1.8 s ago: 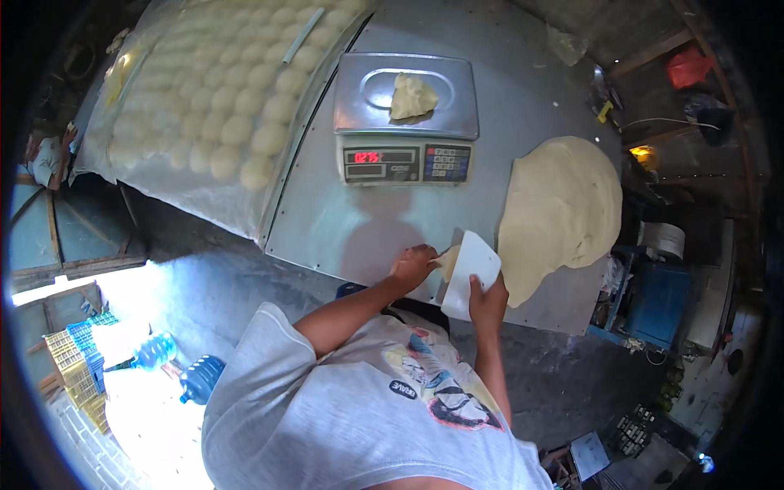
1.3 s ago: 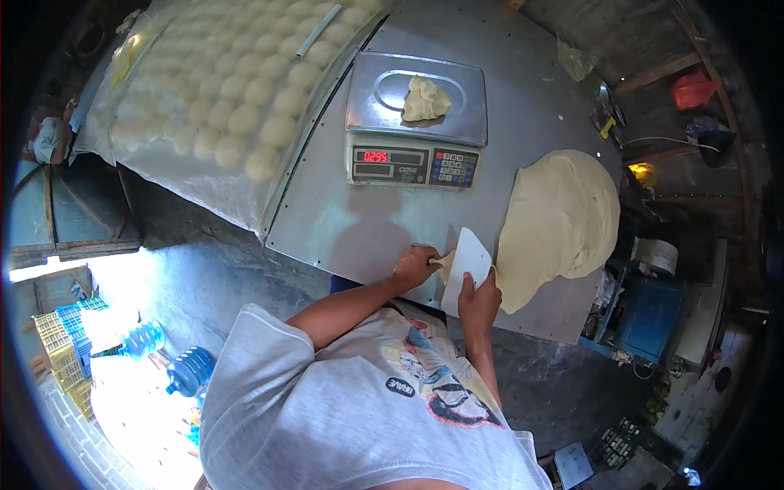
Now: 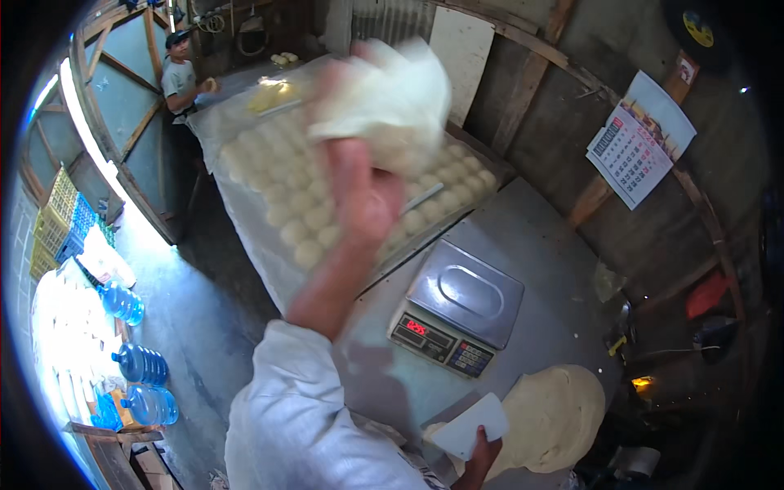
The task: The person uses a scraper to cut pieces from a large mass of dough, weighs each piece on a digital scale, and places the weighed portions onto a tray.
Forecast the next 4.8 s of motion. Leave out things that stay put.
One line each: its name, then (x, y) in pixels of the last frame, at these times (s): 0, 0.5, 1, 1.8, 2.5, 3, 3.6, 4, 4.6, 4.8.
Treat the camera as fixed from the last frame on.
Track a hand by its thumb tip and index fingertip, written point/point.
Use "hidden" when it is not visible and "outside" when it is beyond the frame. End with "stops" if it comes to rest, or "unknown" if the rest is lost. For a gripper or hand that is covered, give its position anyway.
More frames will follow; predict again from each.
white plastic dough scraper: (470, 428) (473, 423) (480, 438) (500, 468) (507, 465) (478, 434) (459, 430) (470, 467) (459, 436) (457, 427)
round dough portion: hidden hidden hidden outside (456, 438) (445, 435) (464, 369) (477, 293) stops
left hand: (353, 122)/(367, 89) (369, 194)/(355, 172) (455, 474)/(451, 464) outside (445, 450)/(464, 422) (434, 440)/(449, 427) (462, 382)/(467, 350) (464, 412)/(477, 399) (447, 426)/(455, 417) (431, 434)/(438, 425)
right hand: (481, 429)/(491, 422) (483, 426)/(492, 418) (481, 444)/(486, 436) (514, 465)/(517, 454) (511, 474)/(523, 461) (476, 444)/(488, 438) (462, 436)/(475, 430) (472, 469)/(486, 465) (460, 439)/(473, 433) (456, 432)/(468, 430)

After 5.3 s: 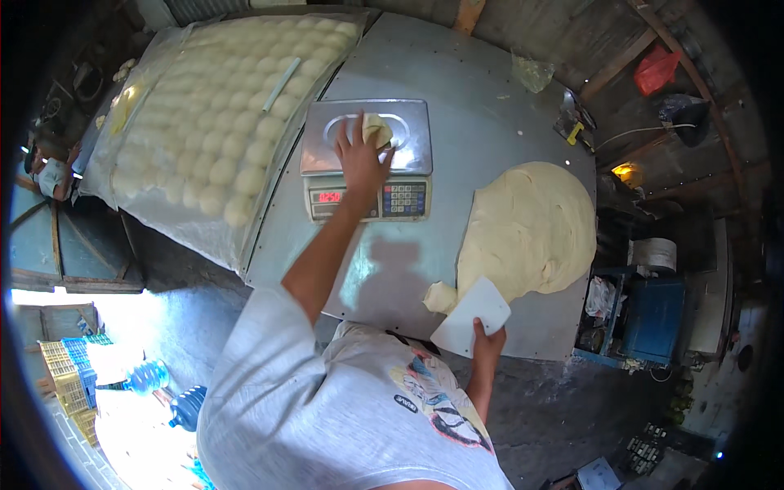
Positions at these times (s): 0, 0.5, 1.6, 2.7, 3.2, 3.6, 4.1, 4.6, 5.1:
white plastic dough scraper: (472, 316) (426, 285) (425, 272) (450, 301) (446, 307) (464, 307) (466, 303) (428, 285) (447, 291)
round dough portion: (376, 130) (376, 130) (376, 130) (376, 130) (376, 130) (376, 130) (376, 130) (376, 130) (346, 106)
left hand: (391, 156)/(378, 136) (413, 299)/(409, 289) (410, 282)/(409, 276) (421, 302)/(416, 295) (395, 181)/(380, 160) (386, 149)/(369, 115) (440, 298)/(442, 293) (392, 242)/(388, 235) (328, 86)/(336, 89)
right hand: (475, 319)/(485, 309) (425, 292)/(437, 284) (427, 277)/(438, 270) (448, 307)/(459, 296) (450, 308)/(457, 297) (471, 308)/(481, 301) (471, 303)/(482, 293) (435, 282)/(444, 272) (453, 288)/(465, 278)

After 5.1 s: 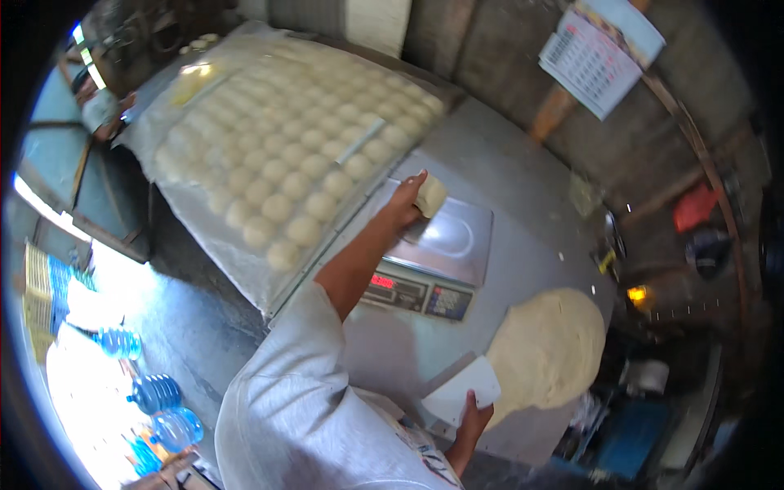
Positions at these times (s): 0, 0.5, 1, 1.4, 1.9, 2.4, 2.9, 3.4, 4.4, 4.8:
white plastic dough scraper: (462, 391) (463, 367) (547, 399) (462, 390) (481, 376) (484, 410) (484, 388) (469, 387) (457, 387) (497, 408)
curved dough portion: hidden hidden hidden (460, 408) (454, 409) (458, 279) (443, 243) stops
right hand: (469, 390)/(481, 383) (476, 370)/(487, 358) (541, 409)/(551, 397) (467, 409)/(470, 404) (474, 395)/(480, 388) (485, 413)/(491, 406) (481, 396)/(492, 387) (473, 389)/(479, 380) (460, 387)/(466, 378) (501, 411)/(508, 402)

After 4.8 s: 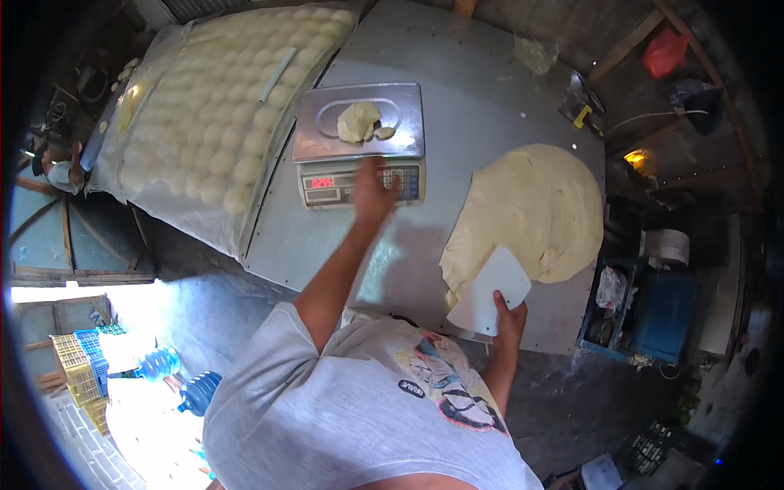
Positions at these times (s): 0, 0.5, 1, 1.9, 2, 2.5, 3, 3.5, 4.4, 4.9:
white plastic dough scraper: (489, 290) (464, 270) (463, 274) (466, 267) (464, 263) (469, 270) (516, 201) (486, 173) (483, 201) (484, 214)
curved dough portion: (358, 121) (358, 121) (358, 121) (207, 38) hidden hidden hidden hidden hidden hidden
oblong dough portion: hidden hidden hidden hidden hidden hidden hidden (474, 185) (466, 212) (410, 260)
left hand: (404, 183)/(390, 165) (443, 273)/(435, 270) (444, 275)/(440, 266) (241, 69)/(189, 49) unknown
right hand: (494, 292)/(502, 282) (466, 276)/(477, 264) (463, 275)/(476, 266) (471, 267)/(479, 256) (470, 264)/(478, 252) (474, 275)/(484, 261) (517, 208)/(528, 196) (485, 188)/(490, 185) (482, 216)/(486, 211) (483, 232)/(491, 224)

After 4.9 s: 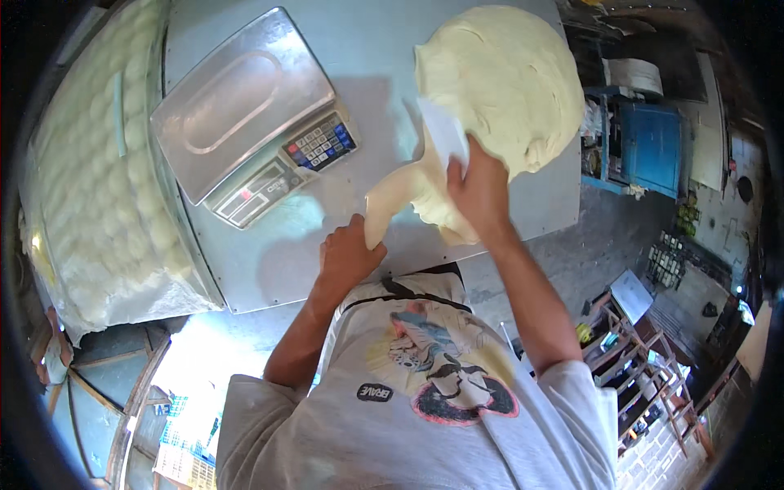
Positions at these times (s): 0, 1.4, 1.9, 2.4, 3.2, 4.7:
white plastic dough scraper: (443, 135) (389, 222) (397, 247) (371, 239) (340, 239) (348, 247)
oblong dough portion: (379, 218) (282, 186) (230, 117) stops
small dough scrap: hidden hidden hidden (281, 193) (263, 118) (263, 118)
left hand: (377, 251)/(359, 229) (285, 202)/(257, 178) (349, 240)/(343, 229) (291, 208)/(261, 201) (340, 251)/(336, 249) (298, 253)/(287, 252)
right hand: (451, 159)/(456, 143) (394, 227)/(397, 206) (401, 255)/(406, 233) (377, 243)/(378, 222) (354, 262)/(358, 243) (353, 248)/(352, 228)

